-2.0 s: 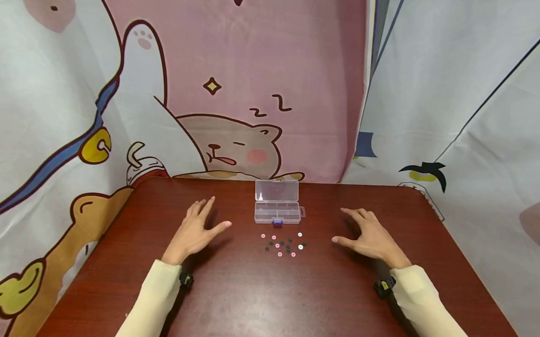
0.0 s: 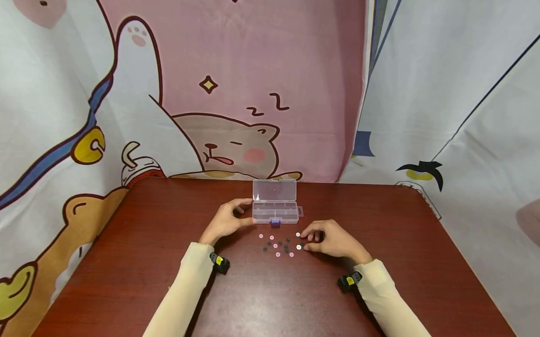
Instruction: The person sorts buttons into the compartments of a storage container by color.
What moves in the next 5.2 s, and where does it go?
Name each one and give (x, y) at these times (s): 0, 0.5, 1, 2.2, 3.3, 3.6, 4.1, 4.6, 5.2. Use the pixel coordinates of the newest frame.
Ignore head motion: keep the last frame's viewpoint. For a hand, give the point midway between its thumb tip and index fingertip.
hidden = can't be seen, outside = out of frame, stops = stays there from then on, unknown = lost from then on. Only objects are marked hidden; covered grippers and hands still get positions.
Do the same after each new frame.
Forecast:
black button: (303, 244) (303, 244) (303, 244) (303, 244) (303, 242) (303, 241) (302, 231) (299, 225) (297, 215)
right hand: (309, 244) (308, 246) (308, 246) (310, 246) (310, 243) (309, 242) (310, 231) (307, 227) (305, 217)

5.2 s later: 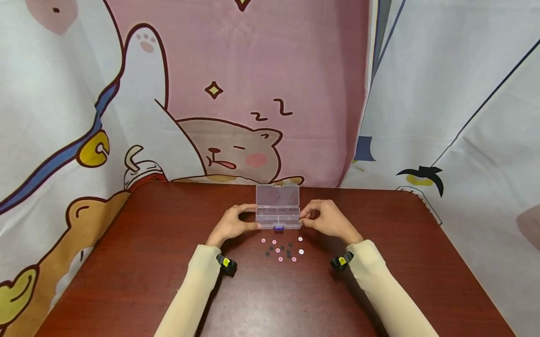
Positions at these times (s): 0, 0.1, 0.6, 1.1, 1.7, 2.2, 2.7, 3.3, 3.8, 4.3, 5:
right hand: (307, 221) (307, 220) (304, 218) (304, 218) (305, 220) (305, 229) (304, 241) (308, 252) stops

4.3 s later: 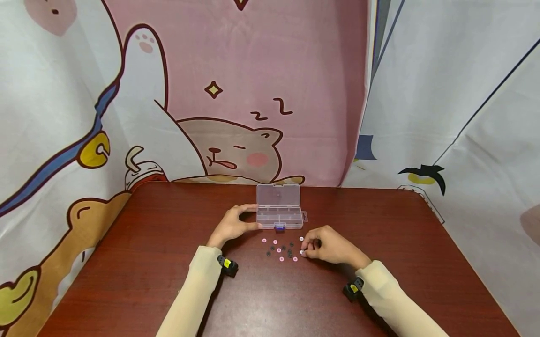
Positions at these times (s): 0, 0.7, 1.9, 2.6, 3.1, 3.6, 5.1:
white button: (302, 252) (302, 252) (296, 237) (295, 229) (295, 221) (295, 216) (297, 215)
right hand: (310, 254) (309, 253) (303, 239) (302, 230) (303, 223) (304, 218) (304, 209)

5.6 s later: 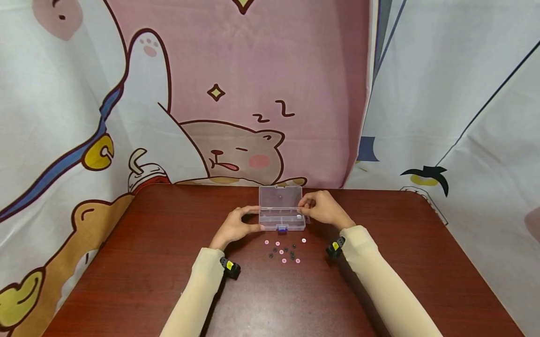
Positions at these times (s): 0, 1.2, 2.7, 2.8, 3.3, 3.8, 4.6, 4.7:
right hand: (305, 210) (308, 220) (311, 242) stops

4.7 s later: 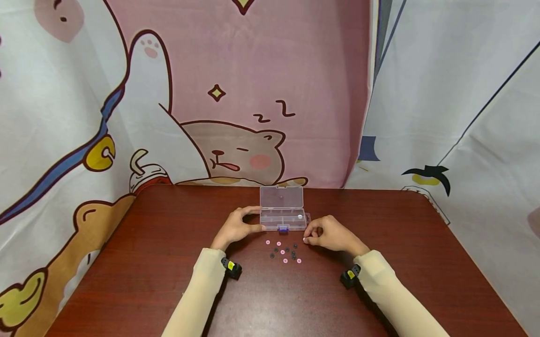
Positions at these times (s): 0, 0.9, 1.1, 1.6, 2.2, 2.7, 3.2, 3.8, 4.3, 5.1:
white button: (305, 240) (303, 232) (302, 230) (300, 223) (298, 217) (297, 212) (296, 210) (296, 217) stops
right hand: (311, 241) (309, 234) (309, 232) (307, 226) (305, 219) (303, 214) (303, 211) (302, 211) (304, 212) (303, 224)

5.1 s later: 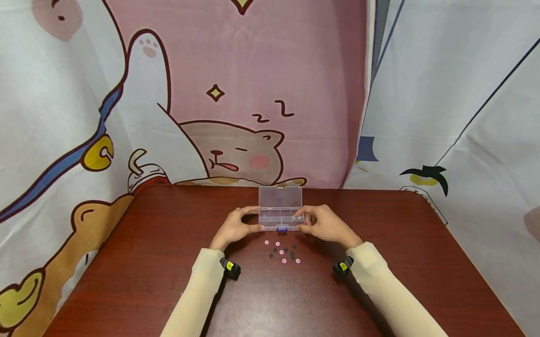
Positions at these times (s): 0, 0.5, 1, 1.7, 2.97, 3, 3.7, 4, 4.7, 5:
black button: (294, 246) (294, 246) (294, 246) (294, 246) (293, 246) (293, 246) (292, 241) (292, 239) (293, 228) (293, 225)
right hand: (302, 224) (301, 234) (300, 243) (300, 249) (301, 248) (301, 248) (300, 244) (300, 241) (300, 231) (300, 227)

